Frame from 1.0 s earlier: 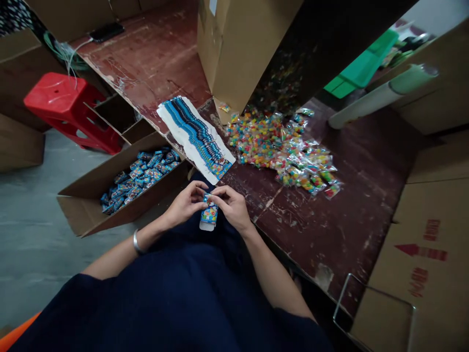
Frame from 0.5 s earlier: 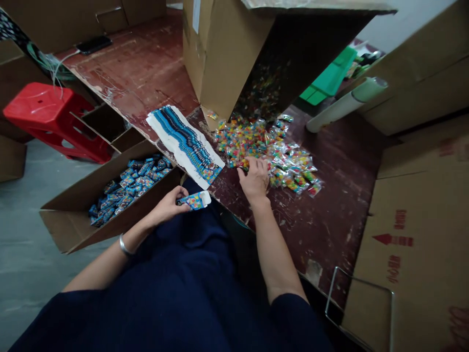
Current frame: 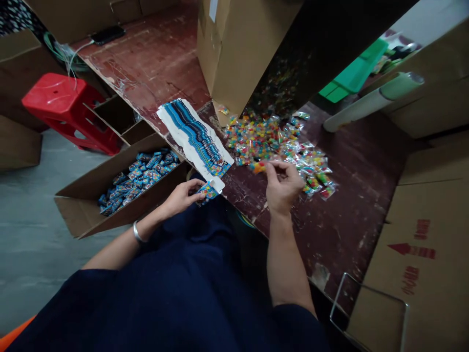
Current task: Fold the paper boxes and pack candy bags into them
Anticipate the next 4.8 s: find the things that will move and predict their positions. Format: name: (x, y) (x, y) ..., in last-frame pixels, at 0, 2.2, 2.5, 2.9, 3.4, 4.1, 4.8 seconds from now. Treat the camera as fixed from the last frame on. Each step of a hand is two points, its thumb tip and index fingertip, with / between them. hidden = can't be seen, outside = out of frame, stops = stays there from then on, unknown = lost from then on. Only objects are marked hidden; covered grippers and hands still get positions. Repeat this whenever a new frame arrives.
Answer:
blue printed paper box: (219, 168) (219, 169) (216, 171) (211, 188) (212, 189) (215, 201) (214, 196)
left hand: (207, 197)/(207, 189) (144, 172)/(144, 158) (193, 170)/(194, 179) (208, 189)/(217, 185) (217, 192)/(218, 189) (216, 201)/(217, 187) (213, 198)/(213, 178)

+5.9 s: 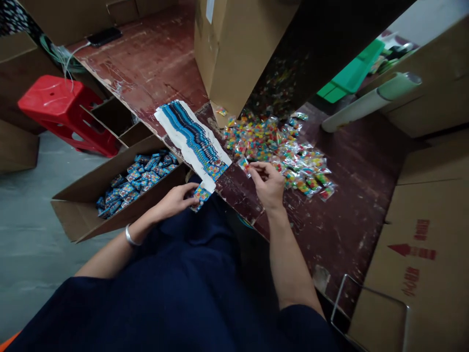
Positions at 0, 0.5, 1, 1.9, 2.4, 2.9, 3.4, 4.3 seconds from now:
blue printed paper box: (201, 196) (215, 197) (220, 197) (214, 194) (211, 196) (136, 171) hidden hidden
blue printed paper box: hidden hidden hidden hidden (215, 168) (219, 169) (205, 184) (215, 191)
clear bag of colorful candy: (247, 168) (222, 190) hidden hidden hidden hidden hidden hidden
left hand: (200, 200)/(204, 191) (213, 203)/(218, 196) (223, 201)/(219, 187) (215, 198)/(210, 178) (216, 198)/(215, 179) (145, 173)/(143, 161) (206, 181)/(213, 183) (216, 194)/(211, 174)
right hand: (250, 168)/(249, 165) (222, 188)/(218, 187) (224, 190)/(225, 183) (217, 182)/(221, 183) (216, 182)/(219, 188) (207, 183)/(208, 179) (204, 208)/(205, 193) (217, 186)/(229, 179)

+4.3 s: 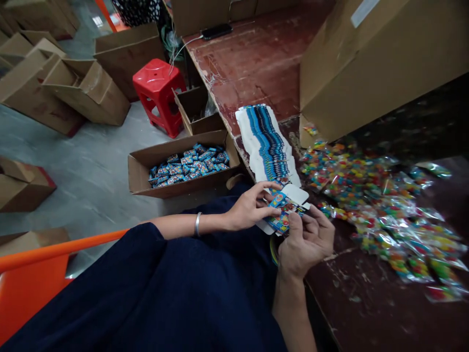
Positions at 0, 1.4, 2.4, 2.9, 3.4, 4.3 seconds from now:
blue printed paper box: (282, 212) (278, 226) (268, 217) (246, 230) (274, 221) (283, 227)
clear bag of colorful candy: (340, 213) (340, 213) (340, 213) (327, 208) (319, 219) hidden
left hand: (287, 217)/(283, 193) (289, 221)/(279, 203) (273, 215)/(266, 203) (239, 230)/(243, 225) (276, 228)/(276, 215) (291, 231)/(286, 214)
right hand: (290, 209)/(304, 207) (292, 216)/(296, 211) (310, 215)/(308, 209) (317, 207)/(322, 204) (320, 211)/(324, 209) (292, 217)/(292, 221)

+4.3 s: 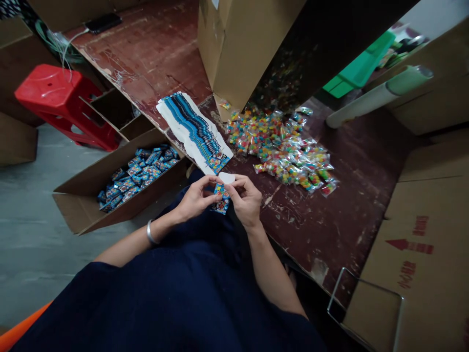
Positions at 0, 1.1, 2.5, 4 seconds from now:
blue printed paper box: (221, 197) (210, 193) hidden hidden
blue printed paper box: (218, 162) (218, 162) (210, 193) (217, 197)
left hand: (226, 197)/(222, 185) (213, 195)/(215, 176) (209, 198)/(219, 190) (221, 191)/(213, 175)
right hand: (225, 186)/(227, 188) (214, 178)/(219, 183) (209, 191)/(215, 183) (226, 182)/(233, 180)

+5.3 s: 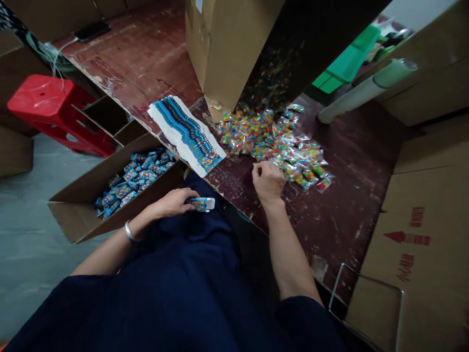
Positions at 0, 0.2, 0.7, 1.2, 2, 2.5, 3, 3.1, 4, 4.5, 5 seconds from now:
blue printed paper box: (200, 204) (207, 190) (212, 190) (215, 188) (212, 193) (205, 195) (128, 171) hidden hidden hidden hidden
blue printed paper box: (210, 161) (210, 161) (210, 161) (210, 161) (210, 161) (210, 161) (210, 161) (210, 161) (214, 160) (208, 173) (198, 193)
clear bag of colorful candy: (259, 169) (246, 173) (222, 183) hidden hidden hidden hidden hidden hidden hidden hidden
left hand: (195, 208)/(201, 199) (205, 197)/(208, 190) (213, 195)/(214, 189) (216, 192)/(216, 176) (213, 196)/(210, 177) (209, 192)/(208, 182) (139, 176)/(139, 167) (150, 177)/(150, 169) (189, 172)/(188, 180) (193, 173)/(199, 183) (199, 175)/(210, 195)
right hand: (257, 166)/(256, 170) (256, 168)/(257, 173) (231, 177)/(229, 181) (217, 191)/(224, 176) (217, 179)/(220, 181) (213, 183)/(211, 186) (209, 176)/(214, 168) (201, 176)/(207, 167) (205, 176)/(207, 169) (210, 190)/(205, 191) (206, 192)/(208, 174)

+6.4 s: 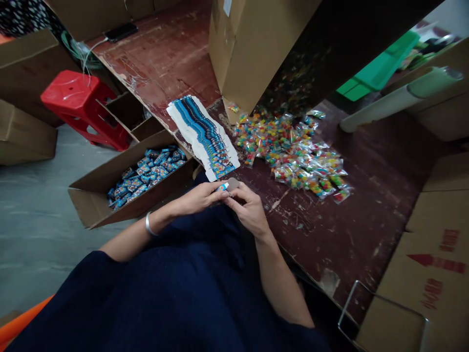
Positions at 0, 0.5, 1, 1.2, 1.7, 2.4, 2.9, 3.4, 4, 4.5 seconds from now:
blue printed paper box: (224, 189) (221, 190) (226, 196) (224, 196) (221, 194) (218, 197) (210, 203) (221, 191) (230, 190) (230, 188)
clear bag of colorful candy: hidden hidden hidden hidden hidden hidden (253, 154) (258, 168) (241, 179) hidden
left hand: (231, 195)/(228, 201) (227, 187)/(220, 185) (226, 194)/(224, 177) (226, 195)/(226, 181) (224, 192)/(216, 175) (221, 194)/(223, 178) (208, 198)/(211, 186) (217, 199)/(218, 189) (230, 199)/(227, 192) (227, 197)/(229, 172)
right hand: (222, 196)/(223, 200) (228, 187)/(237, 177) (230, 183)/(232, 177) (230, 184)/(229, 184) (226, 181)/(229, 183) (227, 184)/(226, 188) (243, 158)/(251, 154) (257, 165)/(257, 163) (247, 179)/(246, 179) (236, 185)/(236, 178)

